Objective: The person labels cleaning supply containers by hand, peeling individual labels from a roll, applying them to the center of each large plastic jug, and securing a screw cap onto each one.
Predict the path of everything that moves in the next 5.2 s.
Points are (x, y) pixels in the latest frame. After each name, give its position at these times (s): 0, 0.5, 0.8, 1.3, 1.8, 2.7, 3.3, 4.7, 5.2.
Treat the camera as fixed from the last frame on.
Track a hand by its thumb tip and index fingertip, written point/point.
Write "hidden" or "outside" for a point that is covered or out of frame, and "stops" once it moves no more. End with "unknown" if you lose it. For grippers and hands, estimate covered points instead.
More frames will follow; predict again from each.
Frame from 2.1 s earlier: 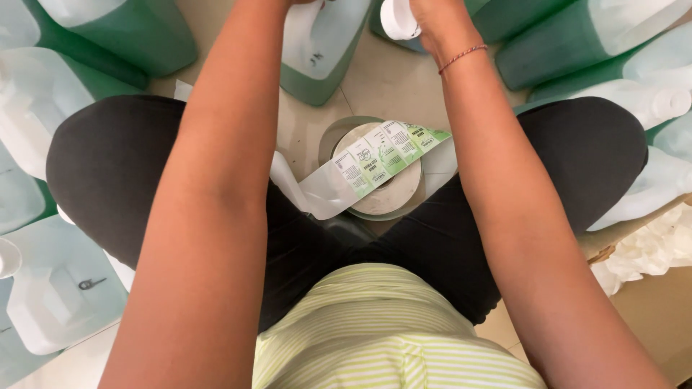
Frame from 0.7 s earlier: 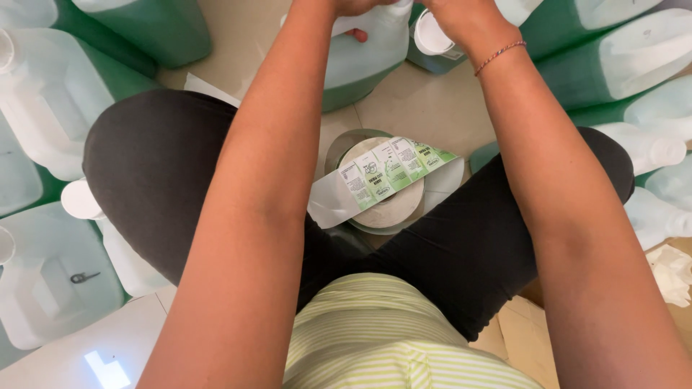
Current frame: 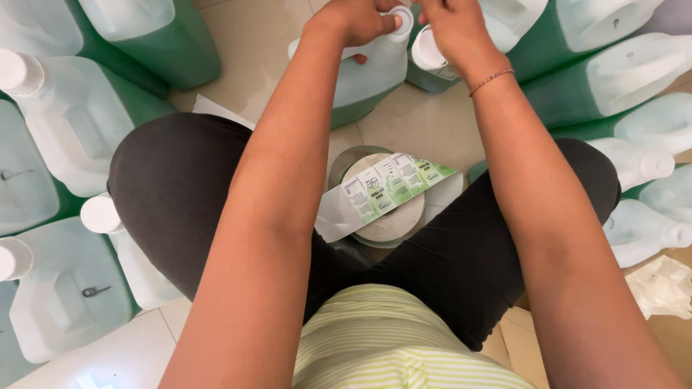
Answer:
plastic jug of green liquid marked JK: (362, 76) (373, 79) (373, 79) (373, 79) (373, 79) (349, 76) (338, 78) (354, 88) (348, 86)
white screw cap: hidden hidden hidden (439, 7) outside outside hidden (385, 44) (379, 42)
right hand: outside/(422, 14) (410, 5)/(414, 12) (400, 15)/(407, 13) outside/(451, 4) outside outside (381, 21)/(372, 9) (389, 71)/(378, 29) (370, 72)/(383, 23)

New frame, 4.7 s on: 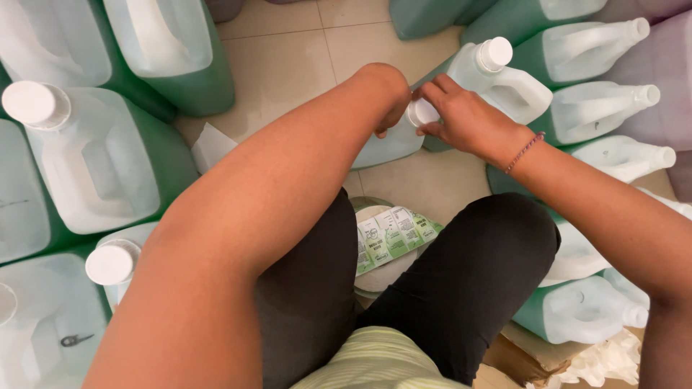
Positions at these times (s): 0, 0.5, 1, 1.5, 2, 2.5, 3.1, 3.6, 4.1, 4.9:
plastic jug of green liquid marked JK: (387, 143) (385, 142) (387, 141) (390, 139) (393, 141) (391, 138) (390, 133) (377, 120) (366, 129) (374, 120)
white screw cap: (423, 111) (415, 107) (414, 100) (415, 94) (416, 99) (422, 95) (420, 101) hidden hidden hidden
left hand: (375, 132)/(385, 122) (370, 133)/(376, 117) (371, 127)/(378, 115) (371, 124)/(376, 113) (372, 128)/(373, 112) (371, 124)/(374, 109) (372, 131)/(365, 111) (456, 102)/(439, 82) (445, 107)/(448, 102) (441, 112)/(445, 98)
right hand: (423, 134)/(419, 97) (403, 131)/(420, 91) (405, 114)/(429, 90) (401, 100)/(436, 83) (408, 111)/(429, 85) (408, 104)/(438, 86) (485, 48)/(490, 29) (486, 70)/(496, 50) (427, 114)/(414, 111) (430, 111)/(408, 115)

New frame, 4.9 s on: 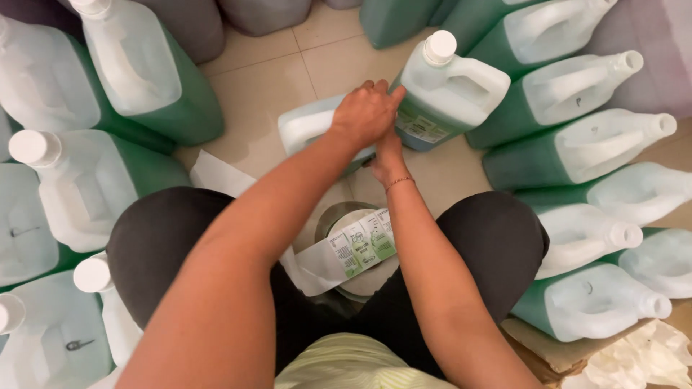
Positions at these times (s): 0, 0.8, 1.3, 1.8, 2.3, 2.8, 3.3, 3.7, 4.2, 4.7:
plastic jug of green liquid marked JK: (319, 130) (334, 141) (334, 145) (339, 147) (345, 144) (352, 142) (332, 147) (350, 138) (345, 141) (343, 136)
left hand: (390, 113)/(393, 99) (328, 136)/(323, 112) (331, 143)/(311, 140) (330, 144)/(315, 139) (327, 144)/(322, 138) (332, 141)/(330, 133) (345, 134)/(331, 135) (368, 133)/(348, 121) (364, 145)/(351, 155) (360, 133)/(344, 117)
right hand: (388, 113)/(373, 120) (351, 108)/(359, 85) (356, 120)/(373, 93) (347, 109)/(375, 83) (350, 118)/(360, 96) (349, 114)/(371, 90) (358, 93)/(381, 88) (366, 69)/(389, 74) (359, 90)/(378, 76) (362, 72)/(380, 68)

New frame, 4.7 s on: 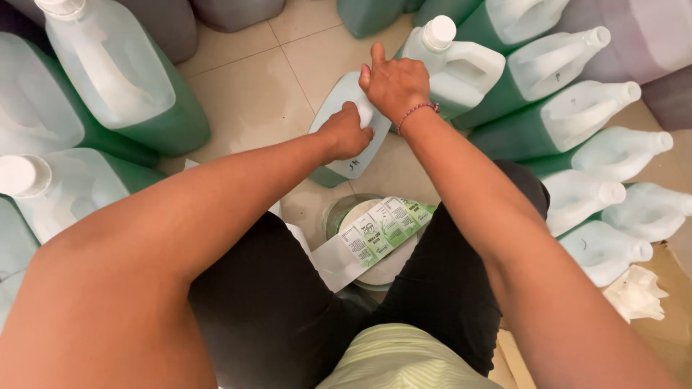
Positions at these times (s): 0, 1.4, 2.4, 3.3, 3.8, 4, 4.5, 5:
plastic jug of green liquid marked JK: (348, 135) (357, 129) (244, 72) (208, 57) (200, 65) stops
labeled plastic jug of green liquid: (454, 73) (454, 73) (454, 73) (454, 73) (422, 86) (424, 90) (413, 106) (304, 131)
left hand: (371, 132)/(350, 116) (384, 132)/(366, 124) (260, 52)/(239, 54) (199, 11)/(151, 1) (344, 111)/(350, 75) (436, 82)/(452, 52) (409, 95)/(421, 82) (293, 111)/(293, 89)
right hand: (366, 68)/(384, 63) (379, 60)/(396, 59) (272, 124)/(285, 68) (353, 56)/(348, 19) (432, 84)/(455, 49) (447, 84)/(460, 54) (438, 114)/(434, 88) (313, 122)/(321, 100)

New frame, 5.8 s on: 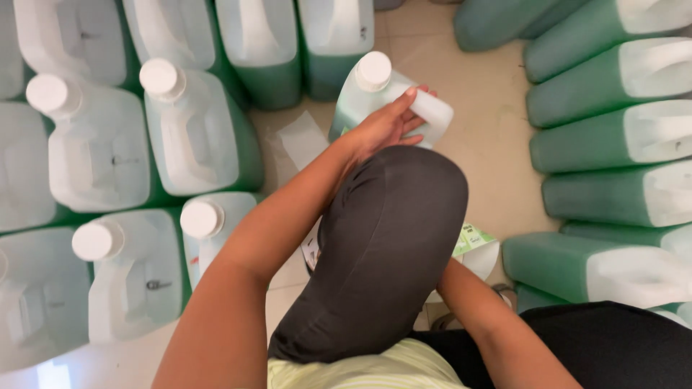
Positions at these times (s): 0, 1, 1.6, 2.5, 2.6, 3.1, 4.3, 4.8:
labeled plastic jug of green liquid: (387, 110) (365, 126) (263, 154) hidden hidden hidden (300, 128) (300, 128)
uncapped plastic jug of green liquid: (589, 270) (589, 270) (589, 270) (589, 270) (589, 270) (589, 270) (567, 210) (521, 143)
roll of green and white labels: (471, 249) (480, 266) (445, 271) hidden hidden (568, 329) (489, 282) (459, 282)
left hand: (412, 89)/(428, 90) (369, 92)/(373, 108) (258, 139)/(257, 145) (364, 120)/(334, 78) (488, 185)/(473, 124) (425, 296)/(408, 279) (412, 278)/(410, 279) (454, 296)/(442, 282)
right hand: (407, 179)/(409, 179) (490, 227)/(484, 216) (486, 209)/(478, 195) unknown

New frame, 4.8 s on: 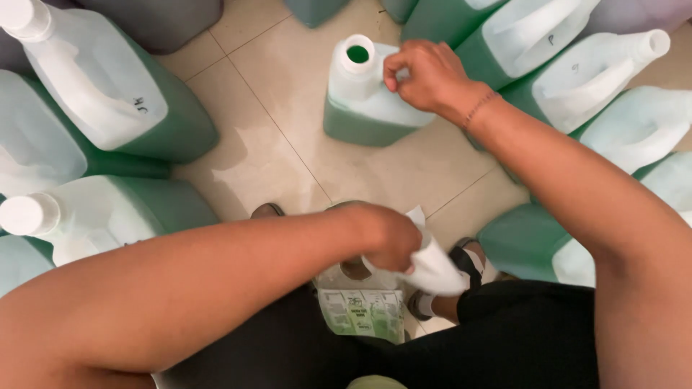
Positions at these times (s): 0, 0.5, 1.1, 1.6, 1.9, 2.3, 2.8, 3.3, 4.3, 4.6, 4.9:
uncapped plastic jug of green liquid: (376, 97) (364, 87) stops
roll of green and white labels: (359, 276) (354, 256) (369, 266) (364, 266) (367, 268) (369, 269) (367, 269) (368, 270) (368, 248) stops
single green and white label: hidden (398, 131) (422, 153) (423, 159) (427, 166) (430, 170) (428, 178) (430, 182) (439, 114) (441, 96) (401, 131)
left hand: (407, 269)/(397, 256) (390, 74)/(409, 89) (404, 60)/(469, 96) (415, 68)/(481, 120) (421, 79)/(478, 120) (419, 76)/(483, 126) (424, 90)/(474, 134) (419, 87)/(461, 126) (334, 224)/(308, 216) (284, 193)/(264, 171) (313, 174)/(312, 124)

